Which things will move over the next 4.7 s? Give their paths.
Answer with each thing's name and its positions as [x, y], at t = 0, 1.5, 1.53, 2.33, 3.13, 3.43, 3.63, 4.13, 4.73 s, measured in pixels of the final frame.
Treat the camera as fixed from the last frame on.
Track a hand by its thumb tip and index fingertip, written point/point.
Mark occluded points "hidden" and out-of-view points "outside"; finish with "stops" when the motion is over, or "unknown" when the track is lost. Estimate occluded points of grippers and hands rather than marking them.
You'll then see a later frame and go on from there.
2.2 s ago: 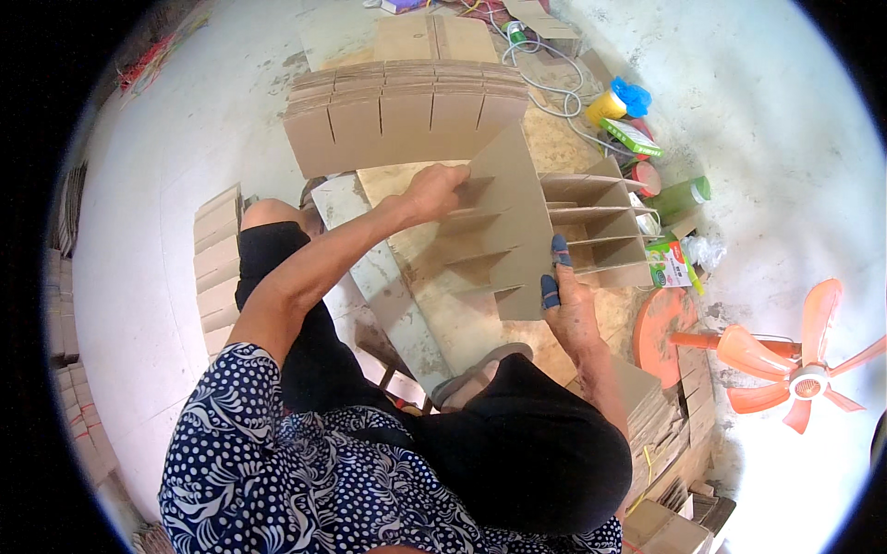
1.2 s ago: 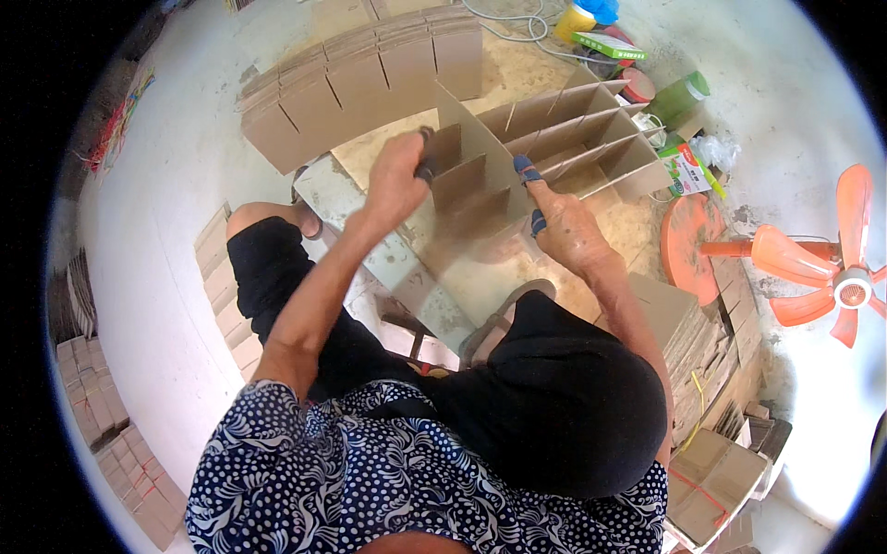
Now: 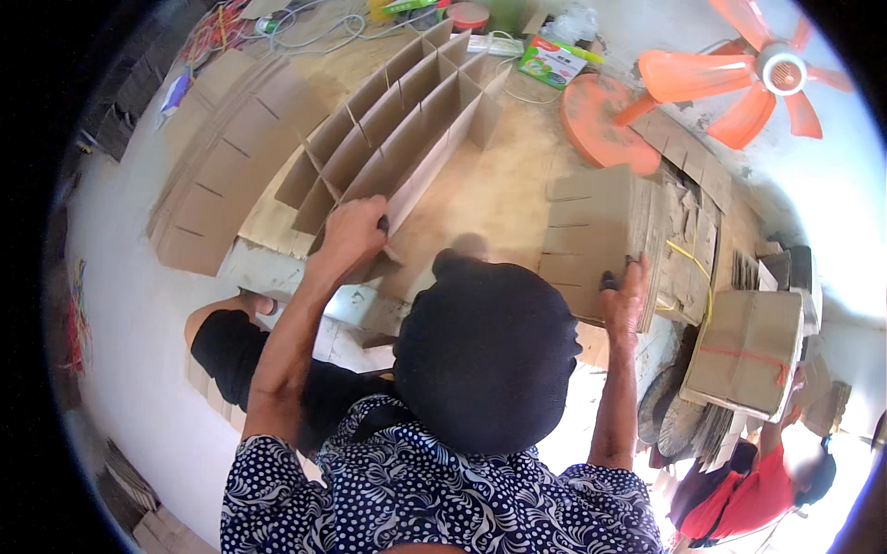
cardboard divider grid: [395, 138] [301, 216] [299, 216] [300, 214] [302, 209] [303, 213] [308, 203] stops
short slotted cardboard sheet: [323, 177] [265, 232] stops
short slotted cardboard sheet: [589, 242] [279, 150] [277, 150] [278, 158] [271, 169] [280, 182] [299, 186] [290, 180] [293, 188]
left hand: [375, 224]/[375, 218] [350, 256]/[348, 245] [350, 258]/[348, 246] [349, 258]/[346, 249] [352, 266]/[349, 249] [354, 269]/[351, 249] [352, 266]/[350, 247] [345, 261]/[343, 247] [349, 256]/[352, 241]
right hand: [609, 272]/[636, 256] [359, 128]/[329, 98] [359, 128]/[327, 98] [366, 134]/[331, 113] [357, 141]/[319, 122] [353, 161]/[318, 138] [370, 207]/[333, 171] [373, 203]/[329, 160] [363, 206]/[351, 178]

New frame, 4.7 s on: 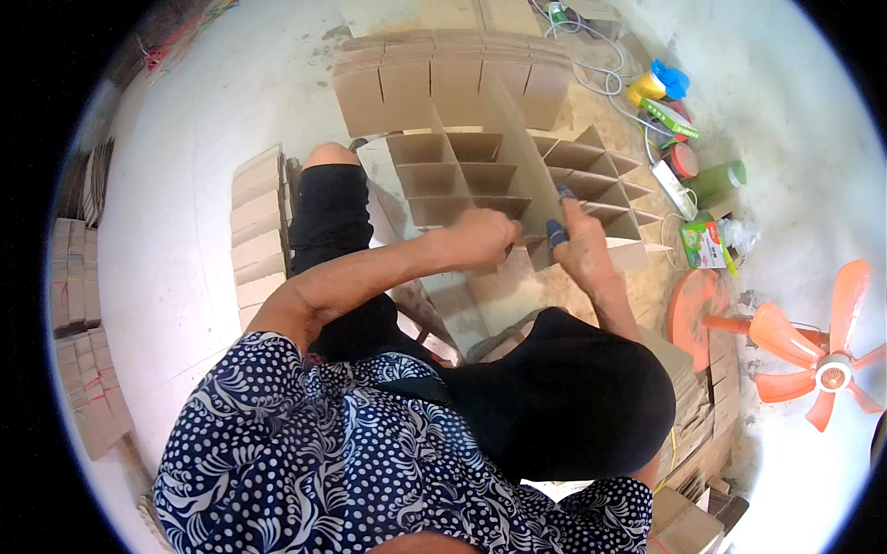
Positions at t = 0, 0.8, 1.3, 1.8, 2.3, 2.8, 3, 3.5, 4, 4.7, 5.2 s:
cardboard divider grid: [502, 187] [518, 192] [536, 203] [488, 220] [491, 217] [526, 207] [526, 206] [495, 192] [497, 194] [602, 189] [579, 269]
short slotted cardboard sheet: [455, 169] [455, 167] [457, 169] [449, 174] [427, 180] [428, 180] [433, 184] [430, 187] [430, 183] [427, 175] hidden
short slotted cardboard sheet: [527, 173] [521, 182] [527, 199] [516, 199] [495, 196] [489, 185] [496, 189] [493, 188] [492, 179] [489, 188] hidden
short slotted cardboard sheet: hidden hidden hidden hidden hidden [715, 356] [676, 243] [608, 186] [571, 194] [554, 199] hidden
left hand: [496, 251]/[505, 243] [495, 250]/[508, 238] [487, 242]/[492, 232] [479, 246]/[486, 238] [474, 240]/[486, 229] [507, 253]/[514, 244] [517, 260]/[524, 249] [513, 268]/[524, 253] [511, 267]/[525, 253] [404, 306]/[427, 273] [459, 233]/[486, 222]
right hand: [551, 236]/[562, 211] [548, 235]/[542, 211] [612, 340]/[624, 334] [624, 421]/[626, 418] [640, 430]/[641, 430] [677, 418]/[683, 417] [685, 332]/[705, 317] [668, 251]/[675, 227] [600, 250]/[600, 220] [611, 166]/[613, 152] [603, 356]/[621, 346]

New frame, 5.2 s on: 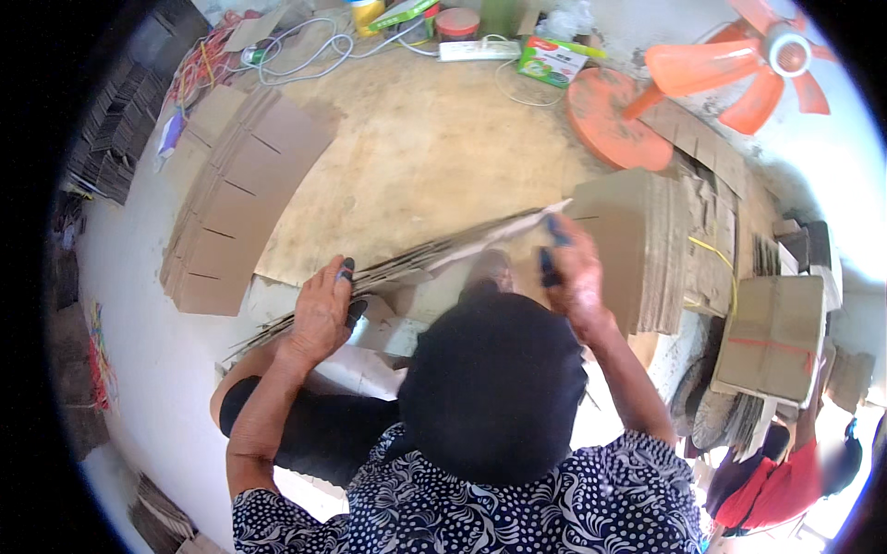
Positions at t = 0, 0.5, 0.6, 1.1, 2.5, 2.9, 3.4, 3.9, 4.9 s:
cardboard divider grid: [409, 266] [195, 341] [151, 414] [309, 466] [208, 373] stops
short slotted cardboard sheet: hidden hidden hidden hidden [352, 65] [344, 44] [386, 61] [404, 112] [381, 77]
long slotted cardboard strip: hidden hidden hidden hidden [305, 190] [313, 180] [358, 188] [375, 235] [369, 229]
long slotted cardboard strip: hidden hidden hidden hidden hidden hidden hidden [241, 211] [305, 213]
left hand: [344, 308]/[348, 281] [179, 362]/[176, 350] [170, 424]/[158, 419] [288, 485]/[283, 484] [300, 176]/[302, 168] [342, 171]/[342, 163] [410, 145]/[411, 135] [311, 150]/[298, 134] [335, 196]/[334, 186]
right hand: [546, 269]/[549, 249] [634, 295]/[652, 271] [670, 285]/[691, 265] [651, 207]/[676, 176] [426, 111]/[397, 72] [433, 114]/[402, 64] [471, 135]/[445, 81] [467, 110]/[456, 77] [438, 125]/[415, 69]

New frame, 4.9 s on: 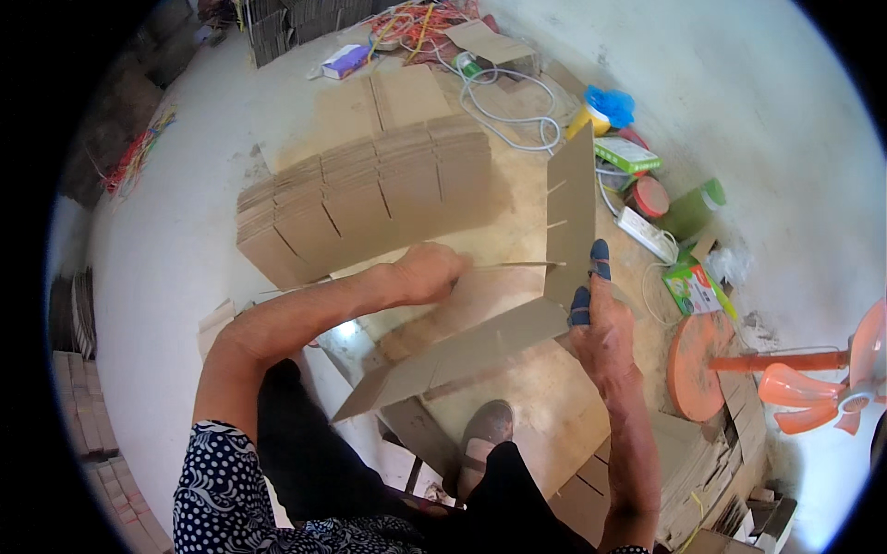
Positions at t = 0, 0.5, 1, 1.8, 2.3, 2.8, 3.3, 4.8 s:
short slotted cardboard sheet: [571, 229] [586, 262] [558, 303] [568, 300] [587, 280] [563, 270] [547, 281] [560, 298]
long slotted cardboard strip: [464, 353] [489, 377] [446, 388] [454, 394] [509, 410] [488, 412] [477, 413] [464, 416]
long slotted cardboard strip: [409, 273] [462, 290] [438, 345] [463, 343] [492, 386] [463, 392] [458, 389] [456, 378]
long slotted cardboard strip: [367, 215] [367, 215] [367, 215] [388, 200] [428, 285] [444, 334] [436, 336] [447, 354]
long slotted cardboard strip: hidden hidden hidden hidden [368, 227] [368, 227] [368, 227] [410, 276]
left hand: [445, 280]/[450, 271] [527, 299]/[528, 291] [465, 227]/[469, 205] [391, 198]/[399, 188] [469, 295]/[476, 285] [515, 297]/[522, 288] [504, 296]/[510, 285] [438, 278]/[445, 269]
right hand: [581, 311]/[603, 250] [596, 349]/[608, 303] [578, 347]/[587, 299] [586, 345]/[602, 286] [591, 352]/[613, 286] [568, 347]/[580, 292] [563, 341]/[574, 278] [579, 357]/[588, 301]

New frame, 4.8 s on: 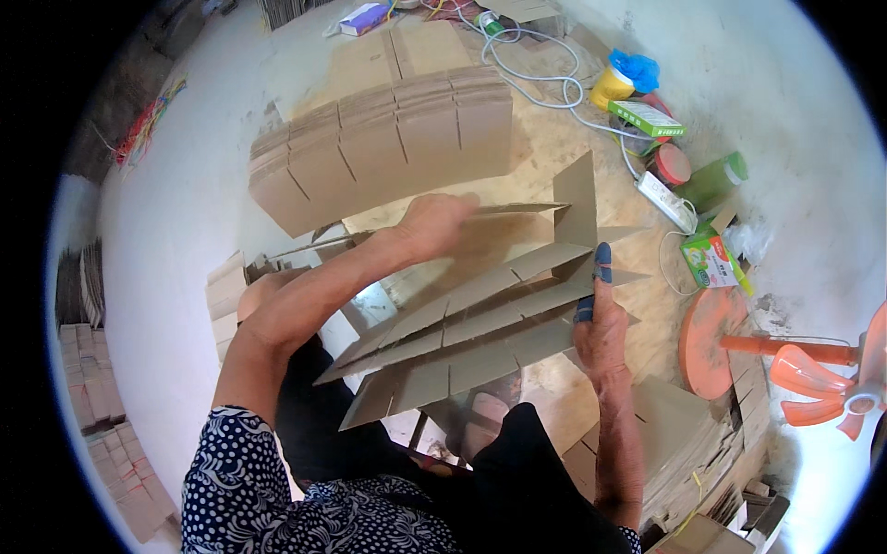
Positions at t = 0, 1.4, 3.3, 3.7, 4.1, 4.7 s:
short slotted cardboard sheet: [577, 249] [643, 232] hidden hidden hidden hidden
long slotted cardboard strip: [471, 367] [559, 297] [515, 335] [507, 331] [496, 330] [488, 343]
long slotted cardboard strip: [464, 325] [549, 276] [515, 302] [497, 300] [484, 303] [476, 306]
long slotted cardboard strip: [457, 302] [560, 264] [485, 313] [416, 339] stops
long slotted cardboard strip: [423, 222] [541, 212] [482, 238] [412, 248] stops
short slotted cardboard sheet: hidden hidden [628, 256] [576, 269] [538, 271] [514, 275]
short slotted cardboard sheet: hidden hidden [561, 264] [584, 271] [613, 279] [613, 279]
left hand: [451, 223]/[459, 214] [407, 345]/[426, 335] [444, 356]/[458, 342] [453, 339]/[459, 330] [451, 342]/[459, 332] [453, 350]/[465, 338]
right hand: [593, 312]/[606, 254] [668, 268]/[662, 238] [680, 265]/[682, 258] [637, 286]/[644, 253] [592, 269]/[596, 230] [558, 279]/[557, 232]

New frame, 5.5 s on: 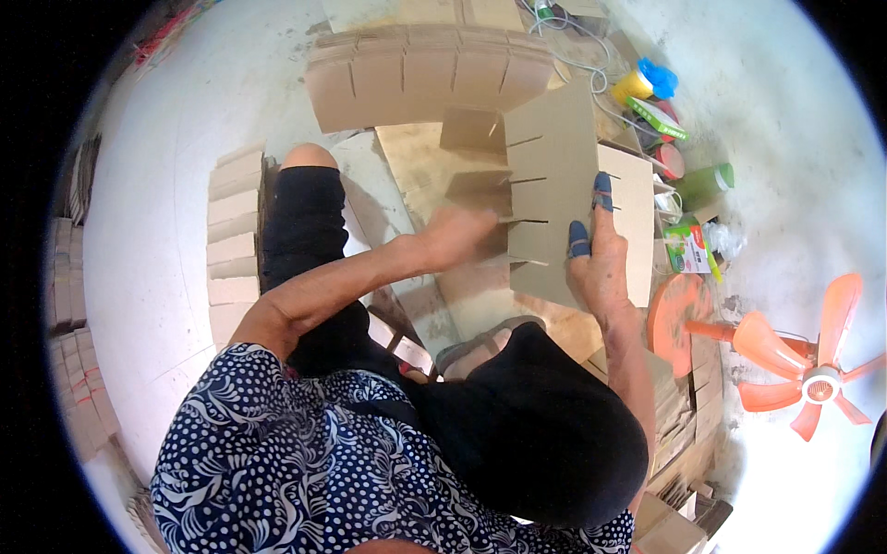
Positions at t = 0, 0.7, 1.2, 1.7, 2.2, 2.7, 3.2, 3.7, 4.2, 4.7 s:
long slotted cardboard strip: [492, 270] [492, 270] [492, 270] [492, 270] [492, 270] [492, 270] [492, 270] [497, 264] [535, 264] [528, 262]
long slotted cardboard strip: [492, 235] [483, 228] [483, 228] [483, 228] [483, 228] [483, 228] [483, 228] [496, 231] [545, 236] [530, 239]
long slotted cardboard strip: [482, 190] [476, 201] [473, 188] [473, 188] [473, 188] [473, 188] [473, 188] [488, 193] [541, 197] [516, 196]
long slotted cardboard strip: [475, 130] [475, 130] [481, 128] [465, 152] [466, 148] [469, 153] [474, 150] [498, 155] [545, 163] [521, 161]
short slotted cardboard sheet: [554, 194] [538, 196] [553, 191] [529, 186] [508, 172] [508, 170] [507, 175] [514, 188] [519, 207] hidden
left hand: [467, 240]/[478, 228] [465, 190]/[483, 168] [461, 135]/[464, 126] [441, 156]/[448, 148] [443, 152]/[450, 145] [444, 157]/[454, 146] [484, 232]/[491, 201] [466, 263]/[474, 255] [491, 274]/[496, 260] [473, 268]/[484, 257]
right hand: [580, 233]/[600, 177] [565, 235]/[571, 193] [567, 239]/[591, 196] [562, 230]/[571, 180] [539, 205]/[537, 162] [546, 206]/[539, 155] [533, 195]/[528, 163] [522, 214]/[524, 188] [649, 268]/[671, 256] [656, 288]/[669, 271]

